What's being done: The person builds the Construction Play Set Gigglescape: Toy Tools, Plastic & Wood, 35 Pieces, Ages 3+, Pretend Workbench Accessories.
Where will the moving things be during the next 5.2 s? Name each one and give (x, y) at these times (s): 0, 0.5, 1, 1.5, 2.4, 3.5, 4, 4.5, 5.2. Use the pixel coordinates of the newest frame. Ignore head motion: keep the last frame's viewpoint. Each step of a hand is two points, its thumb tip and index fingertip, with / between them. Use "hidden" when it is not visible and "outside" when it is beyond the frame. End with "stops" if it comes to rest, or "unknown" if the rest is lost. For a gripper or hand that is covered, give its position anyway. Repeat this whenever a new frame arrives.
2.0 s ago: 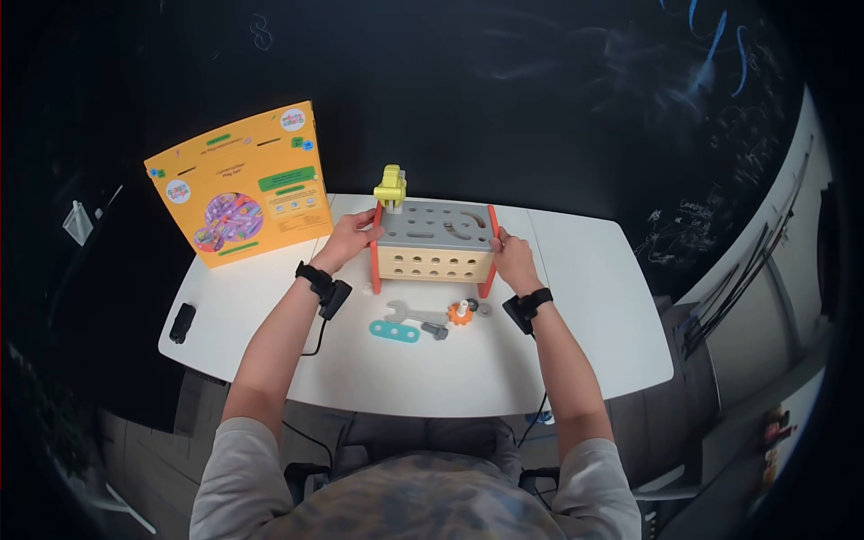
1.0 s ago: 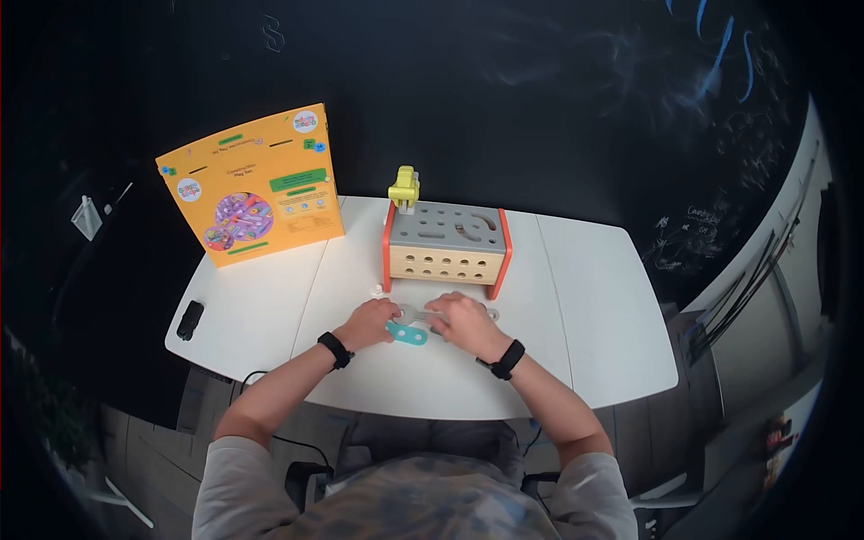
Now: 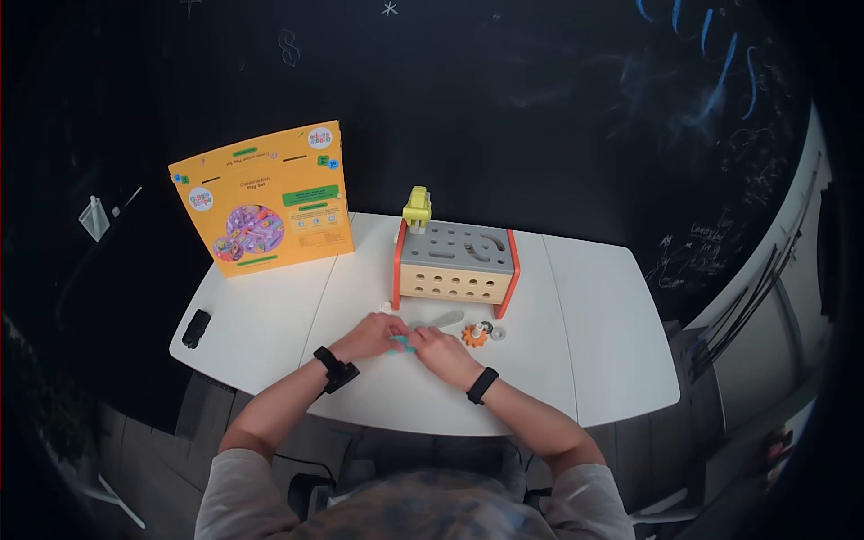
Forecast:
teal three-hole plate: (402, 340) (424, 254) (428, 253) stops
left hand: (400, 346)/(401, 333) (410, 257)/(413, 239) (407, 254)/(410, 237) (405, 253)/(413, 238) (407, 258)/(411, 240) (405, 253)/(411, 238) stops
right hand: (424, 346)/(416, 337) (439, 263)/(436, 247) (445, 255)/(445, 235) (445, 256)/(442, 236) (446, 255)/(443, 236) (447, 255)/(443, 236) (446, 259)/(447, 235) (449, 259)/(450, 230) (492, 307)/(495, 303)

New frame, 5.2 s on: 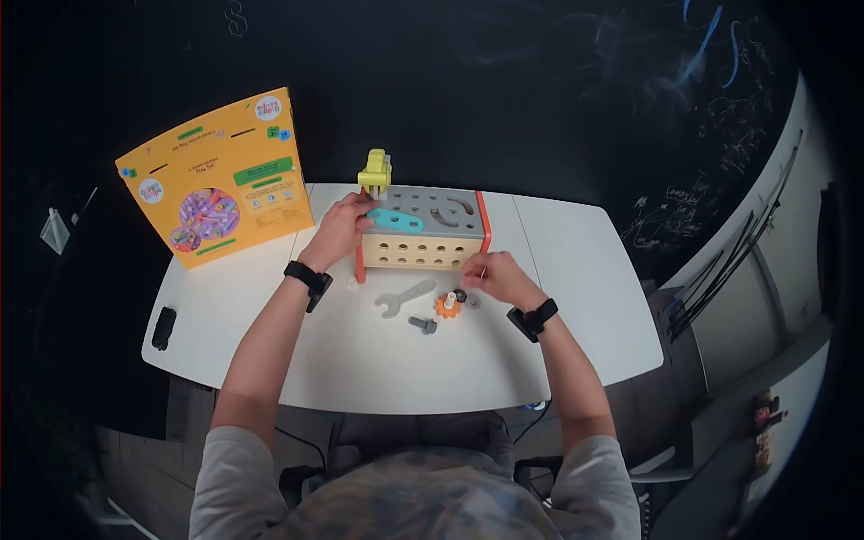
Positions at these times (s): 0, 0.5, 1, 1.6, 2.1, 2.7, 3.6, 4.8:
gray toy bolt: (424, 324) (419, 324) (449, 314) (458, 335) stops
orange gear with white bolt: (448, 305) (448, 305) (448, 305) (448, 305) (448, 305) (438, 315) (414, 310) (424, 334)
left hand: (368, 219)/(376, 202) (368, 218)/(376, 201) (354, 220)/(357, 198) (373, 286)/(373, 277) (426, 314)/(434, 282) (422, 309)/(435, 306) (406, 304)/(404, 296) (389, 323)/(399, 300)
right hand: (465, 277)/(468, 271) (426, 335)/(419, 318) (447, 324)/(449, 311) (462, 347)/(463, 331) (487, 301)/(481, 285) (466, 304)/(463, 301) (414, 319)/(413, 294) (430, 330)/(427, 327)

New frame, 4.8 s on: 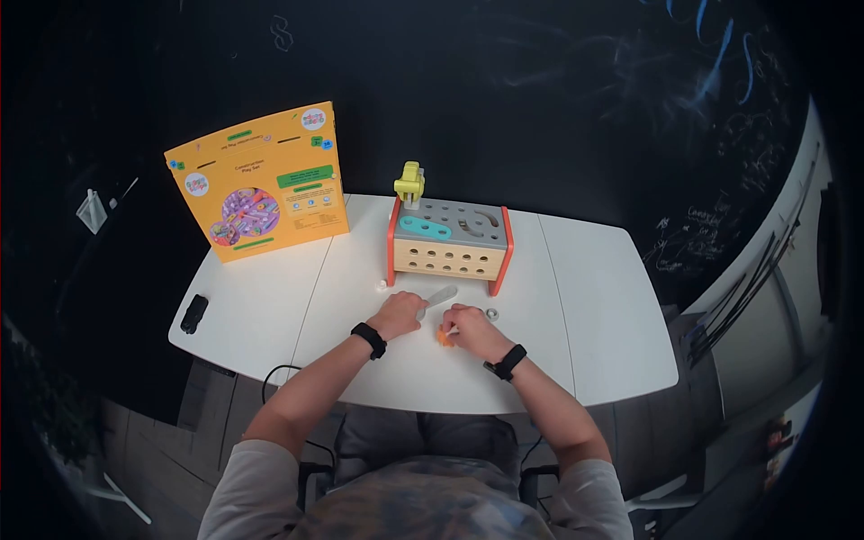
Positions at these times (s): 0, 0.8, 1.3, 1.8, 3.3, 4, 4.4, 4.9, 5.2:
gray toy bolt: (476, 340) (476, 340) (476, 340) (476, 340) (474, 339) (473, 318) (468, 301) (469, 264) (469, 264)
orange gear with white bolt: (445, 335) (490, 296) (453, 293) (449, 303) (449, 324) stops
left hand: (413, 325)/(424, 305) (422, 330)/(433, 303) (451, 309)/(457, 275) (444, 316)/(447, 293) (391, 312)/(390, 302) (395, 307)/(392, 293) (384, 268)/(371, 256) (398, 225)/(390, 216) (394, 225)/(393, 218)
right hand: (452, 332)/(448, 329) (492, 293)/(482, 271) (460, 303)/(452, 258) (461, 309)/(439, 282) (478, 347)/(480, 337) (480, 322)/(478, 314) (467, 309)/(474, 299) (463, 269)/(476, 264) (461, 270)/(475, 262)

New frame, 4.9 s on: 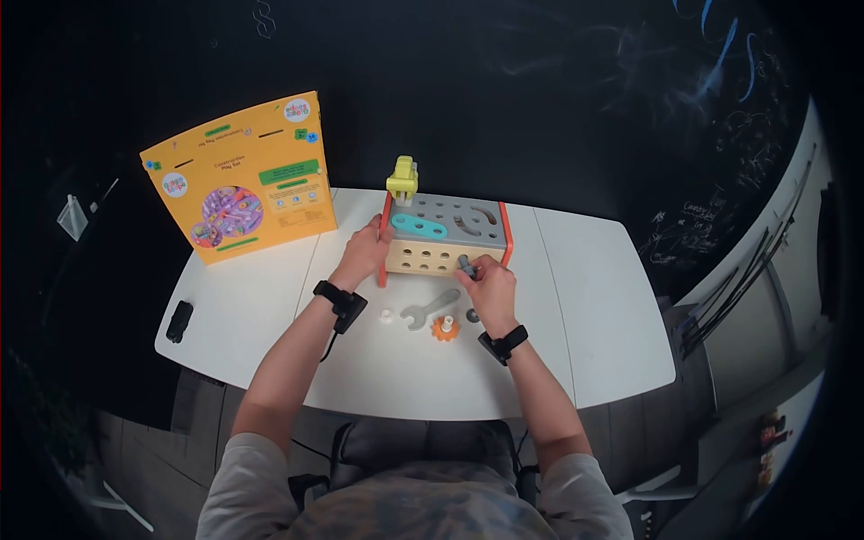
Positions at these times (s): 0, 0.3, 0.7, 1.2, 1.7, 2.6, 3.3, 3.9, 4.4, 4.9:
orange gear with white bolt: (445, 328) (445, 328) (445, 328) (445, 328) (445, 328) (443, 310) (429, 303) (426, 271) stops
left hand: (390, 224)/(381, 214) (385, 224)/(384, 215) (385, 225)/(384, 216) (385, 224)/(385, 210) (385, 226)/(381, 210) (419, 314)/(430, 277) (420, 306)/(421, 287) (401, 260)/(386, 219) (386, 224)/(382, 206) (386, 224)/(379, 201)
right hand: (460, 271)/(474, 265) (457, 271)/(472, 263) (460, 272)/(470, 260) (466, 261)/(481, 255) (472, 261)/(483, 257) (449, 290)/(444, 297) (433, 302)/(428, 291) (429, 276)/(434, 261) stops

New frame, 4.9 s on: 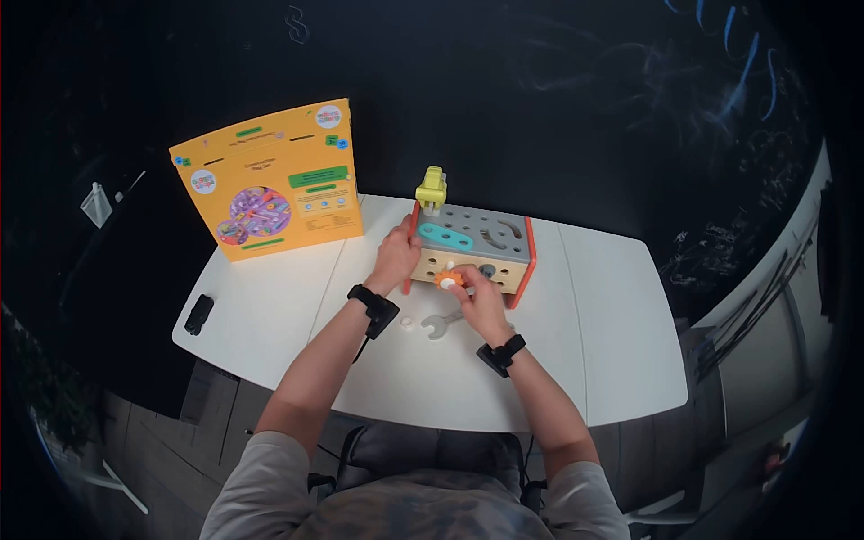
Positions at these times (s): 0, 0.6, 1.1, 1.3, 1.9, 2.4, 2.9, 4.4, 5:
gray toy wrench: (447, 320) (447, 320) (447, 320) (447, 320) (447, 320) (447, 320) (447, 320) (447, 320) (472, 320)
white toy nut: (406, 321) (406, 321) (406, 321) (406, 321) (406, 321) (406, 321) (406, 321) (448, 354) (466, 336)
left hand: (413, 234)/(406, 210) (413, 235)/(407, 211) (414, 235)/(409, 209) (413, 235)/(409, 210) (413, 234)/(408, 210) (412, 234)/(407, 212) (399, 273)/(396, 263) (444, 359)/(444, 345) (463, 333)/(455, 320)
right hand: (450, 283)/(456, 269) (456, 277)/(467, 264) (456, 274)/(487, 241) (455, 275)/(487, 242) (456, 274)/(488, 241) (509, 258)/(511, 251) (501, 335)/(502, 316) (497, 339)/(488, 320) (499, 338)/(495, 321)

